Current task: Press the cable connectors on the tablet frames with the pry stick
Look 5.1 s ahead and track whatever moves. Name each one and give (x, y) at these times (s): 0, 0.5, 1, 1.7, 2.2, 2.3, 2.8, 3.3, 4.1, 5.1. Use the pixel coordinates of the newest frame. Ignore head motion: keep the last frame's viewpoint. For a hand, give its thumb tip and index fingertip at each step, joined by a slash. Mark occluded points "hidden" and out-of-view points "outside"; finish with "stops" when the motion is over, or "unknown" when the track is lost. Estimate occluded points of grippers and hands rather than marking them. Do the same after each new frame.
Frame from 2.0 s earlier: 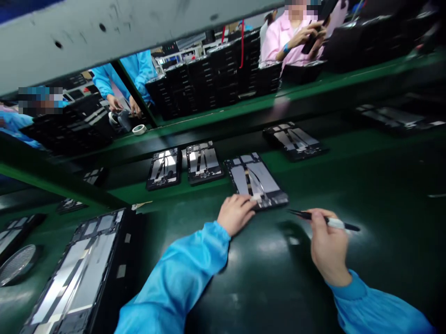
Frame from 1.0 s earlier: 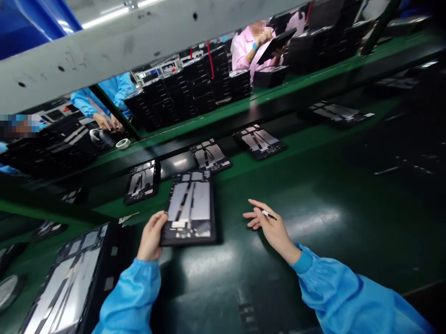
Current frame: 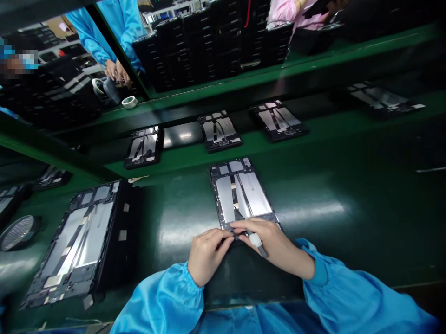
black pry stick with white tape: (255, 241) (254, 238) (247, 241) (270, 239) (277, 240) (277, 240) (265, 245) (276, 248) (245, 208) (245, 207)
left hand: (232, 238)/(234, 238) (232, 238)/(233, 240) (223, 248)/(232, 238) (224, 248)/(235, 237) (224, 247)/(235, 238) (223, 247)/(235, 238) (224, 246)/(234, 240) (246, 285)/(258, 277) (225, 248)/(230, 242) (221, 248)/(233, 240)
right hand: (242, 235)/(230, 226) (240, 236)/(228, 225) (244, 235)/(226, 226) (252, 234)/(241, 228) (259, 235)/(253, 237) (261, 234)/(255, 236) (250, 244)/(242, 243) (260, 252)/(265, 256) (230, 219)/(239, 219) (232, 216)/(240, 217)

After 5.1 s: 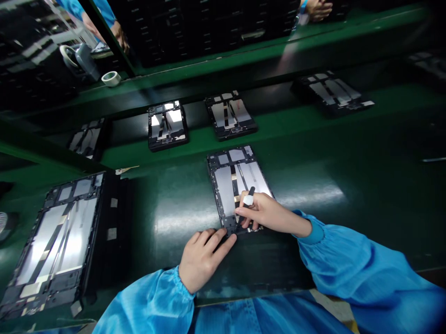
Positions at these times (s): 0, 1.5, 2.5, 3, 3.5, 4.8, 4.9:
black pry stick with white tape: (247, 201) (268, 208) (286, 188) (294, 179) (297, 182) (261, 236) (262, 236)
open black tablet frame: (238, 188) (238, 189) (262, 151) (228, 116) stops
open black tablet frame: (231, 115) (231, 115) (231, 115) (205, 112) (202, 153) (248, 187) (248, 188)
left hand: (222, 244)/(234, 236) (231, 242)/(240, 232) (260, 184)/(264, 173) (195, 120)/(188, 117) (175, 152)/(174, 155) (237, 236)/(240, 233) (236, 235)/(238, 228)
right hand: (234, 211)/(242, 211) (252, 213)/(257, 218) unknown

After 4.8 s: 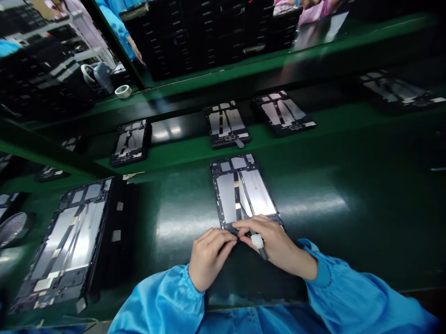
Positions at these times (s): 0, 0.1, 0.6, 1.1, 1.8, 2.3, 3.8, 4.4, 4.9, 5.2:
black pry stick with white tape: (257, 242) (258, 242) (254, 244) (252, 244) (271, 250) (276, 249) (269, 260) (248, 208) stops
left hand: (234, 242)/(237, 238) (233, 241)/(235, 233) (229, 245)/(234, 239) (221, 249)/(234, 241) (224, 248)/(236, 239) (222, 249)/(234, 242) (243, 290)/(257, 286) (224, 250)/(230, 243) stops
right hand: (243, 234)/(232, 228) (242, 234)/(232, 227) (245, 236)/(228, 226) (248, 235)/(228, 225) (255, 246)/(246, 242) (259, 245)/(250, 242) (253, 265)/(259, 271) (232, 219)/(241, 219) (230, 220)/(238, 222) (230, 220)/(238, 222)

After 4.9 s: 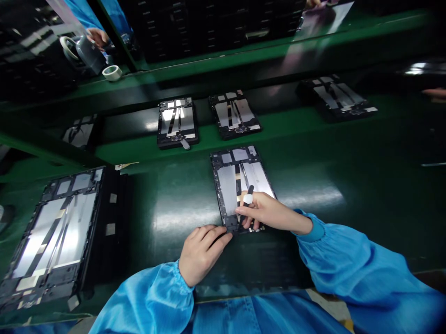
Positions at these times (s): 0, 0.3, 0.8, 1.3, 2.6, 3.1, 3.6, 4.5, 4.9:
black pry stick with white tape: (247, 200) (247, 200) (268, 208) (269, 206) (336, 180) (289, 178) (293, 181) (285, 220) (250, 229)
open black tablet frame: (242, 187) (242, 188) (241, 188) (241, 188) (269, 144) (226, 114) stops
open black tablet frame: (234, 114) (234, 114) (234, 114) (234, 114) (234, 114) (196, 118) (200, 157) (244, 192) (241, 189)
left hand: (224, 241)/(231, 234) (223, 243)/(233, 234) (223, 241)/(235, 233) (224, 239)/(238, 231) (267, 169)/(267, 160) (186, 119)/(179, 117) (179, 155)/(174, 157) (226, 228)/(225, 219) (229, 225)/(228, 225)
right hand: (231, 213)/(239, 214) (231, 213)/(238, 214) (253, 213)/(258, 217) (251, 213)/(257, 216) (323, 170)/(309, 169) (281, 171)/(268, 172) (285, 172)/(270, 167) (267, 221)/(260, 197) (236, 226)/(227, 216)

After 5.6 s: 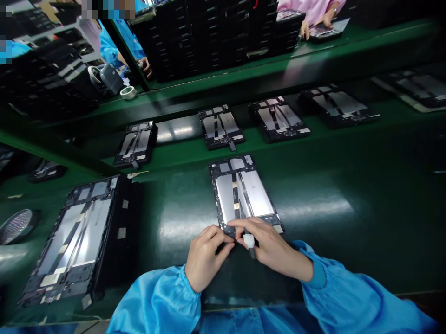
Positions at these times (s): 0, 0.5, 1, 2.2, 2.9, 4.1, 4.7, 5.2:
black pry stick with white tape: (249, 241) (248, 245) (278, 246) (265, 250) (272, 256) (250, 209) (259, 206) (272, 215)
left hand: (233, 242)/(233, 244) (220, 250)/(231, 241) (223, 248)/(233, 238) (220, 250)/(231, 242) (243, 282)/(261, 284) (226, 250)/(233, 242) (226, 251)/(239, 243) (225, 251)/(237, 243)
right hand: (245, 237)/(226, 226) (251, 240)/(226, 227) (258, 241)/(243, 226) (249, 249)/(241, 245) (258, 262)/(265, 266) (234, 220)/(241, 221) (243, 216)/(251, 219) (255, 221)/(260, 225)

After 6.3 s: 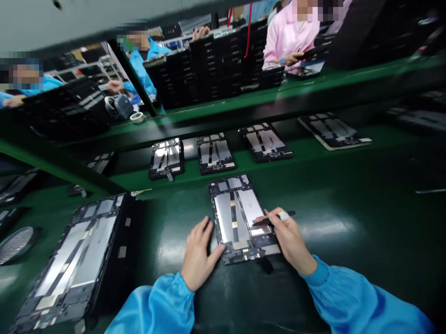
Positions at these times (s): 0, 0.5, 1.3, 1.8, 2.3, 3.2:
black pry stick with white tape: (280, 216) (279, 220) (262, 219) (266, 213) (274, 178) (280, 213)
open black tablet frame: (241, 218) (177, 176) (187, 154) (177, 157) stops
open black tablet frame: (215, 153) (215, 153) (215, 153) (237, 141) (231, 153) (240, 217)
left hand: (223, 247)/(218, 225) (168, 193)/(152, 185) (176, 160)/(172, 159) (218, 146)/(214, 146) (215, 157)/(211, 156) (213, 225)/(206, 211)
right hand: (269, 214)/(272, 222) (271, 219)/(267, 225) (255, 214)/(253, 222) (260, 207)/(248, 207) (268, 172)/(264, 169) (268, 209)/(265, 204)

